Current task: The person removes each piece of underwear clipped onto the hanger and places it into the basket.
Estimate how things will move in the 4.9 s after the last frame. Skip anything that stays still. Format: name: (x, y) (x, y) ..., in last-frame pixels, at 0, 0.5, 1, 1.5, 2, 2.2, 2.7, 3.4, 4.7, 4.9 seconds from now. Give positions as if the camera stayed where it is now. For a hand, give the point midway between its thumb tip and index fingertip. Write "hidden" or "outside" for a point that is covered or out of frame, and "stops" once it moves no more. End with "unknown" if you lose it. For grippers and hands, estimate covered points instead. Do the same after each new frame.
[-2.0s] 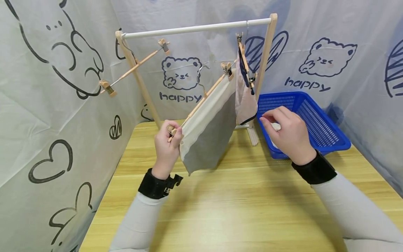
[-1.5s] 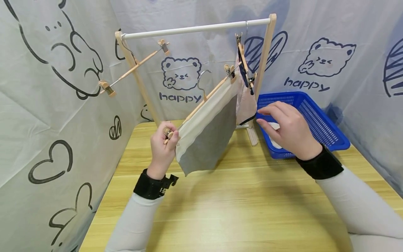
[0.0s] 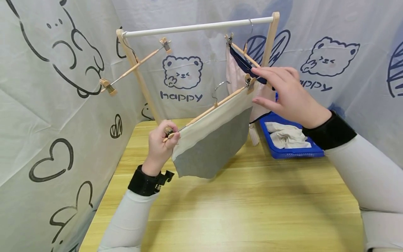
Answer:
wooden clip hanger: (214, 107) (219, 112) (221, 114) (222, 115) (222, 116) (222, 116) (225, 118) (226, 122) (226, 129) (224, 131)
gray underwear with cream waistband: (213, 138) (218, 143) (219, 145) (219, 146) (220, 147) (220, 147) (221, 150) (222, 154) (221, 158) (219, 160)
left hand: (175, 132) (179, 132) (179, 133) (180, 134) (180, 134) (181, 133) (182, 132) (184, 137) (185, 142) (183, 143)
right hand: (253, 85) (250, 91) (252, 97) (253, 98) (254, 99) (254, 97) (256, 100) (256, 104) (258, 112) (258, 116)

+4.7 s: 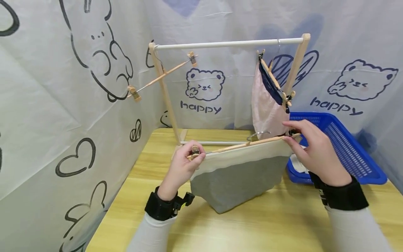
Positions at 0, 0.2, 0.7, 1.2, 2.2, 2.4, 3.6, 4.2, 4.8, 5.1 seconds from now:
wooden clip hanger: (246, 145) (244, 147) (246, 149) (246, 150) (241, 144) (240, 143) (232, 147) (234, 153) stops
gray underwear with cream waistband: (238, 175) (236, 177) (237, 177) (237, 177) (233, 174) (232, 173) (228, 178) (232, 180) (235, 182) (236, 182)
left hand: (203, 154) (201, 155) (203, 156) (203, 156) (195, 143) (190, 139) (227, 144) (232, 153) (234, 157) (234, 158)
right hand: (282, 130) (281, 135) (282, 138) (283, 140) (277, 138) (277, 138) (265, 142) (261, 146) stops

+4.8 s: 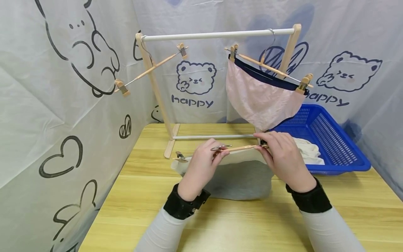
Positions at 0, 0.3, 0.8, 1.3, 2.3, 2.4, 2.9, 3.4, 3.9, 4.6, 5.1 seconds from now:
gray underwear with cream waistband: (229, 176) (231, 176) (232, 176) (232, 176) (232, 176) (232, 176) (232, 177) (233, 177) (233, 178) (232, 181) (226, 187)
right hand: (254, 142) (254, 142) (258, 140) (259, 141) (259, 143) (259, 143) (260, 145) stops

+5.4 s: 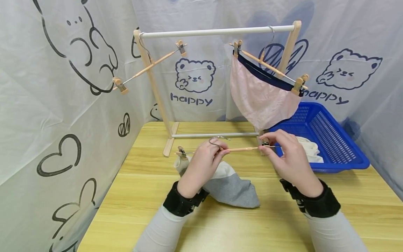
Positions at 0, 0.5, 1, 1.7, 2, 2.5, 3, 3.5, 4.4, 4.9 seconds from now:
wooden clip hanger: (229, 150) (229, 149) (229, 151) (230, 159) (232, 160) (234, 160) (237, 157) stops
gray underwear with cream waistband: (225, 185) (224, 186) (225, 187) (226, 187) (226, 188) (226, 188) (222, 186) (215, 184) stops
left hand: (227, 151) (227, 150) (229, 151) (232, 152) (234, 155) (230, 151) (206, 135) (200, 132) (204, 138) (205, 138)
right hand: (259, 144) (258, 136) (233, 158) (227, 161) (230, 162) (231, 161) (234, 159) (235, 157) stops

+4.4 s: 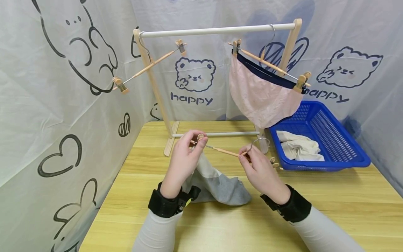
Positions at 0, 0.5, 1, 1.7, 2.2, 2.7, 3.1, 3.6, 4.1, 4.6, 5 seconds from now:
wooden clip hanger: (238, 155) (238, 155) (239, 154) (239, 155) (239, 154) (240, 153) (241, 152) (241, 150) (237, 141) (232, 136) (230, 136)
left hand: (205, 137) (206, 137) (206, 138) (207, 138) (208, 140) (208, 139) (209, 139) (207, 137) (200, 133) (195, 130) (193, 130)
right hand: (237, 156) (238, 155) (239, 155) (238, 155) (239, 154) (241, 153) (242, 151) (241, 150) (244, 145) (213, 173) (202, 189)

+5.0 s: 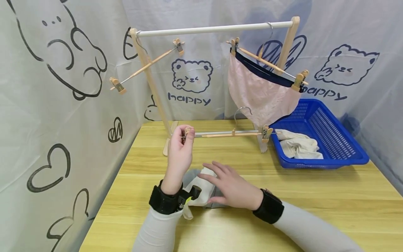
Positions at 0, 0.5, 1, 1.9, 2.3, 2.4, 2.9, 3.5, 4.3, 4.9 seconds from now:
wooden clip hanger: (229, 135) (229, 135) (229, 135) (229, 134) (228, 133) (228, 133) (227, 132) (224, 127) (222, 124) (220, 121)
gray underwear with cream waistband: (207, 188) (204, 190) (203, 192) (204, 196) (205, 196) (204, 195) (204, 181) (216, 163) (240, 143) (259, 140)
left hand: (191, 130) (191, 129) (191, 129) (191, 128) (190, 128) (190, 128) (188, 127) (184, 127) (180, 125) (178, 125)
right hand: (201, 189) (197, 193) (199, 193) (204, 189) (205, 189) (205, 188) (209, 175) (223, 158) (249, 139) (269, 129)

